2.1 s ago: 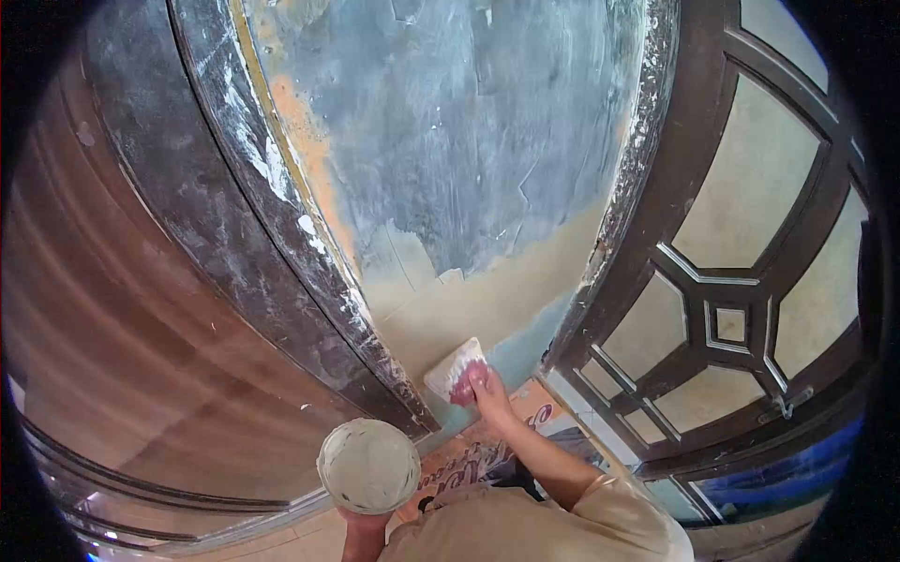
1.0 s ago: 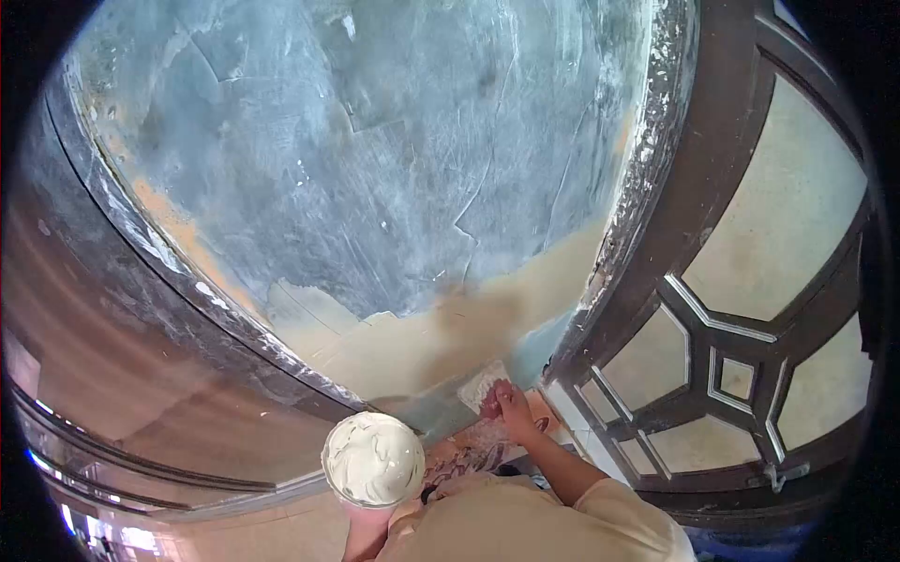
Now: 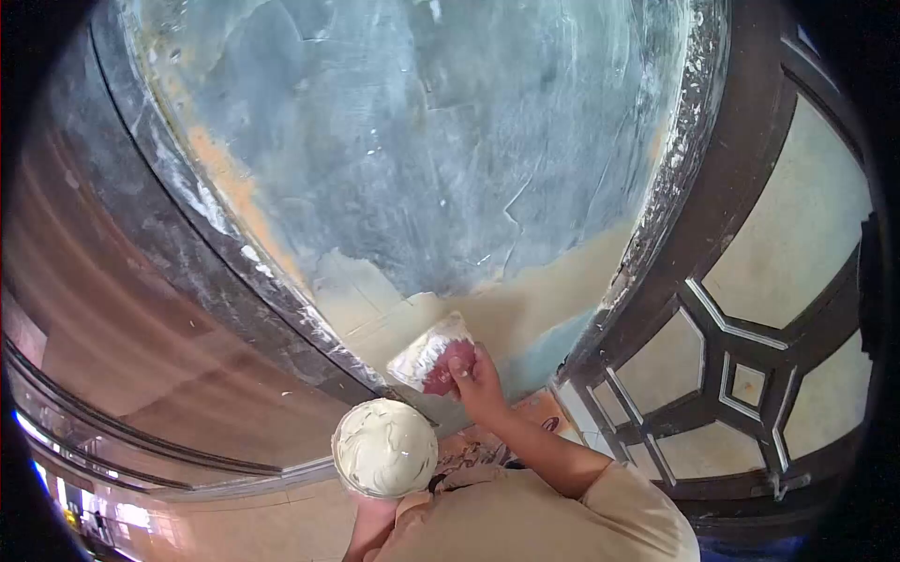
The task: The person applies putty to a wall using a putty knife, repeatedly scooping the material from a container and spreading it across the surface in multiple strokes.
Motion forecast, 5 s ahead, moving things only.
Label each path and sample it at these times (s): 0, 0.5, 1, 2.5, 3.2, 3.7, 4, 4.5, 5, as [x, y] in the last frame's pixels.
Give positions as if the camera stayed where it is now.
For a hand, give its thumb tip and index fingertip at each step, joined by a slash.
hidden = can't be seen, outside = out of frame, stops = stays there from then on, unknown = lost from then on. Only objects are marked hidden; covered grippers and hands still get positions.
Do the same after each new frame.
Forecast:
red putty scraper: [433, 357] [403, 340] [433, 368] [475, 370] [480, 309] [501, 316] [498, 345] [515, 327] [526, 312]
round tub of putty: hidden hidden hidden hidden hidden hidden hidden [415, 456] [438, 443]
right hand: [452, 358]/[455, 356] [423, 348]/[423, 347] [447, 370]/[445, 372] [492, 370]/[487, 370] [499, 316]/[495, 312] [513, 326]/[509, 321] [509, 345]/[507, 345] [528, 328]/[524, 331] [541, 310]/[538, 314]

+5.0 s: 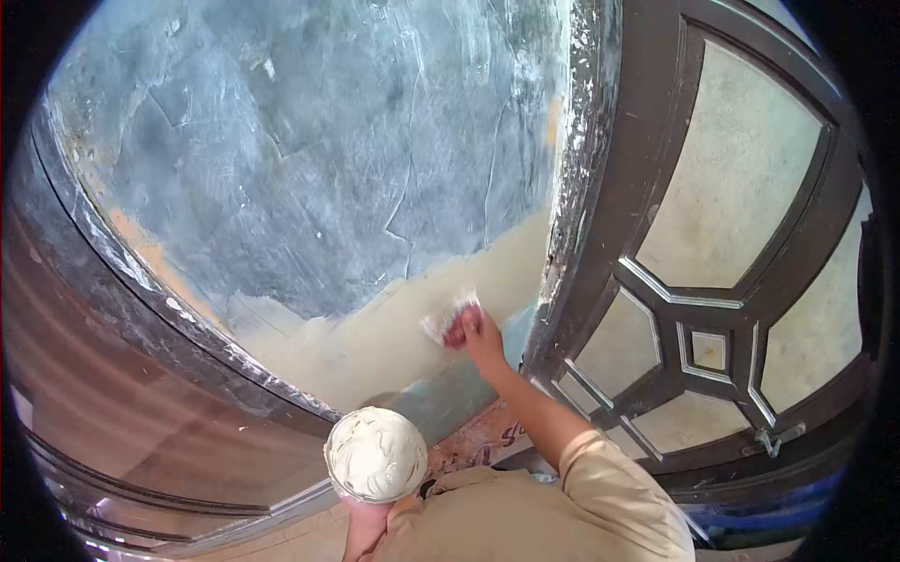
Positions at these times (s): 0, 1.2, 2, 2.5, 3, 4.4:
red putty scraper: [453, 320] [491, 328] [518, 270] [536, 266] [527, 304] [504, 266]
round tub of putty: [375, 457] [431, 414] [436, 404] [442, 400] [436, 407] [451, 405]
left hand: [370, 461]/[356, 433] [433, 424]/[417, 393] [433, 404]/[419, 379] [437, 408]/[426, 379] [406, 410]/[417, 382] [420, 411]/[432, 382]
right hand: [466, 316]/[466, 320] [503, 319]/[499, 325] [537, 265]/[527, 268] [555, 260]/[544, 272] [542, 297]/[532, 306] [522, 270]/[520, 271]

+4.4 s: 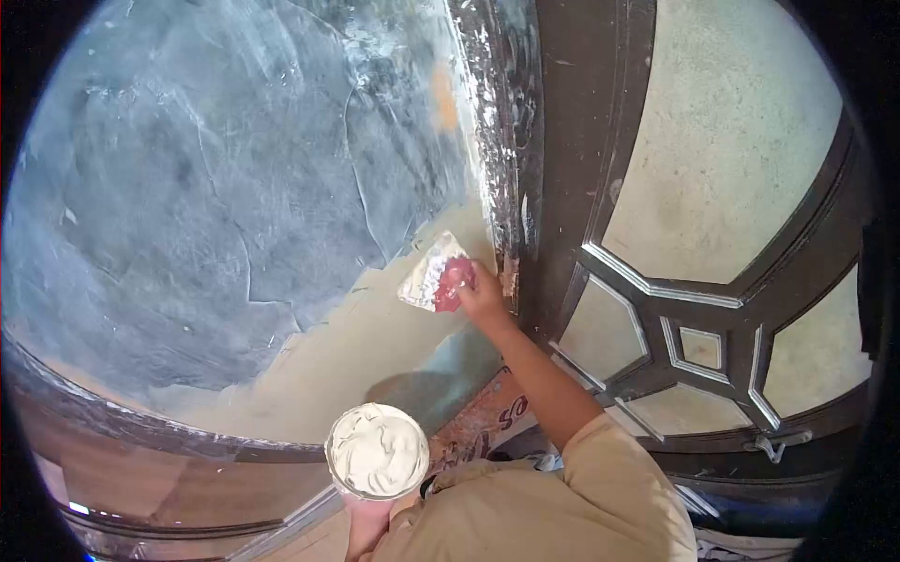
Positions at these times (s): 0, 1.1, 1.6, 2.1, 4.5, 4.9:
red putty scraper: [437, 275] [427, 317] [443, 358] [447, 382] [286, 394] [350, 414]
round tub of putty: [377, 452] [372, 455] [368, 459] [358, 470] [290, 552] [293, 551]
left hand: [343, 464]/[357, 428] [358, 466]/[351, 436] [352, 470]/[350, 439] [339, 479]/[339, 447] outside/[278, 534] [283, 561]/[279, 536]
right hand: [458, 279]/[460, 276] [441, 317]/[442, 311] [464, 365]/[465, 364] [452, 377]/[454, 377] [297, 404]/[302, 395] [357, 417]/[361, 408]

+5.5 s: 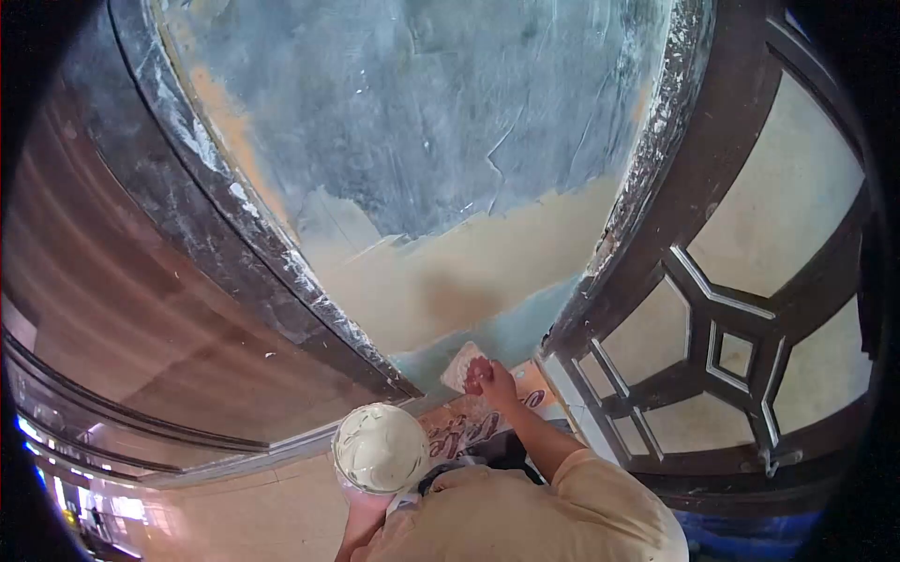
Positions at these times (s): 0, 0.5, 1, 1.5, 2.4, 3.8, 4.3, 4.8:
red putty scraper: [467, 370] [436, 302] [571, 221] [548, 252] [585, 213] [460, 325] [387, 362] [351, 407]
round tub of putty: [381, 450] [459, 409] [503, 377] [545, 343] [556, 344] [422, 425] [337, 441] [343, 445]
left hand: [392, 482]/[361, 447] [454, 425]/[440, 389] unknown
right hand: [477, 371]/[485, 365] [452, 306]/[460, 299] [585, 219]/[589, 218] [567, 250]/[571, 241] [602, 219]/[594, 221] [475, 309]/[469, 304] [436, 377]/[412, 369] [350, 384]/[341, 360]

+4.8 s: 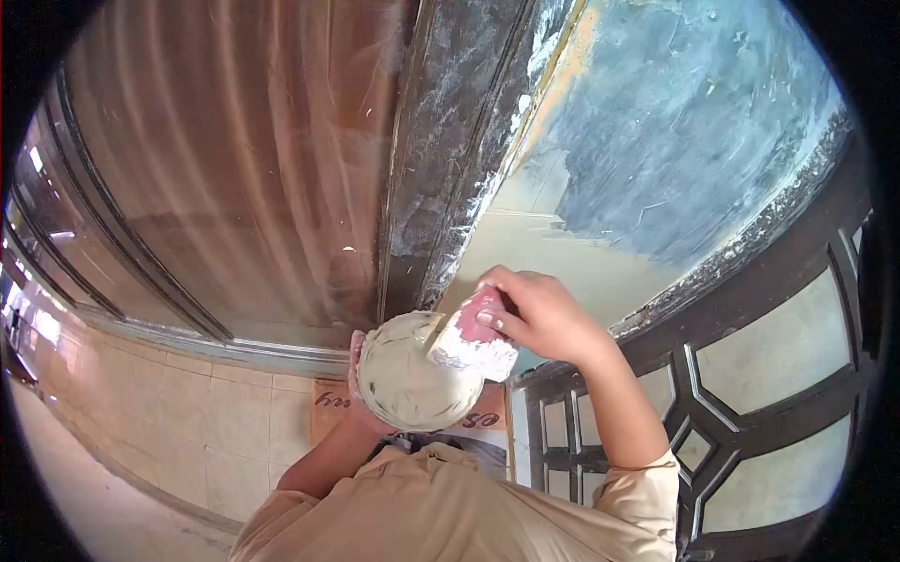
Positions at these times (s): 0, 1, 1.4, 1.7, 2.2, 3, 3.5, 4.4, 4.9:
red putty scraper: [475, 334] [470, 323] [452, 347] [466, 348] [488, 353] [506, 268] [485, 294] [509, 287] [537, 265]
round tub of putty: [418, 371] [407, 362] [393, 366] [377, 361] [404, 366] [367, 377] hidden hidden [398, 376]
left hand: [342, 338]/[399, 315] [347, 341]/[395, 320] [337, 344]/[387, 322] [318, 358]/[366, 318] [351, 370]/[395, 333] [322, 377]/[352, 345] unknown
right hand: [490, 313]/[492, 288] [473, 308]/[468, 294] [468, 323]/[467, 305] [498, 350]/[500, 343] [508, 355]/[511, 350] [521, 275]/[513, 272] [498, 301]/[488, 300] [523, 294]/[513, 291] [553, 278]/[540, 276]

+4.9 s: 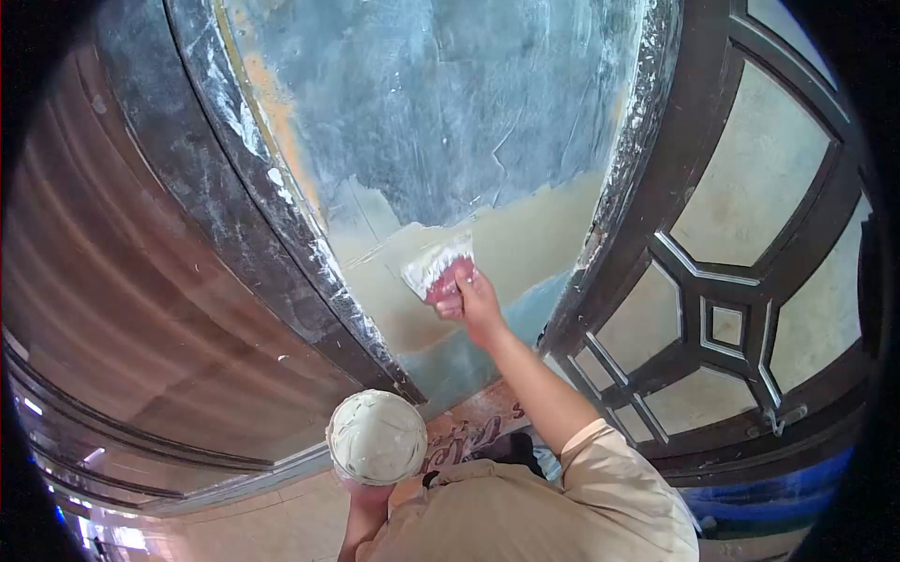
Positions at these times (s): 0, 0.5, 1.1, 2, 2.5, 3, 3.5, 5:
red putty scraper: [440, 270] [425, 281] [400, 300] [403, 306] [433, 362] [447, 344] [434, 277] [540, 309]
round tub of putty: [377, 438] [393, 432] [377, 442] [368, 443] [366, 455] [394, 447] [437, 425] [518, 363]
left hand: [357, 448]/[362, 416] [358, 439]/[371, 408] [397, 447]/[354, 422] [378, 456]/[346, 422] [375, 476]/[344, 441] [358, 456]/[369, 428] [412, 437]/[412, 406] [485, 370]/[494, 343]
right hand: [462, 272]/[452, 277] [439, 285]/[433, 288] [413, 298]/[410, 299] [417, 312]/[412, 311] [438, 353]/[435, 356] [455, 338]/[452, 338] [452, 281]/[445, 285] [546, 303]/[543, 303]

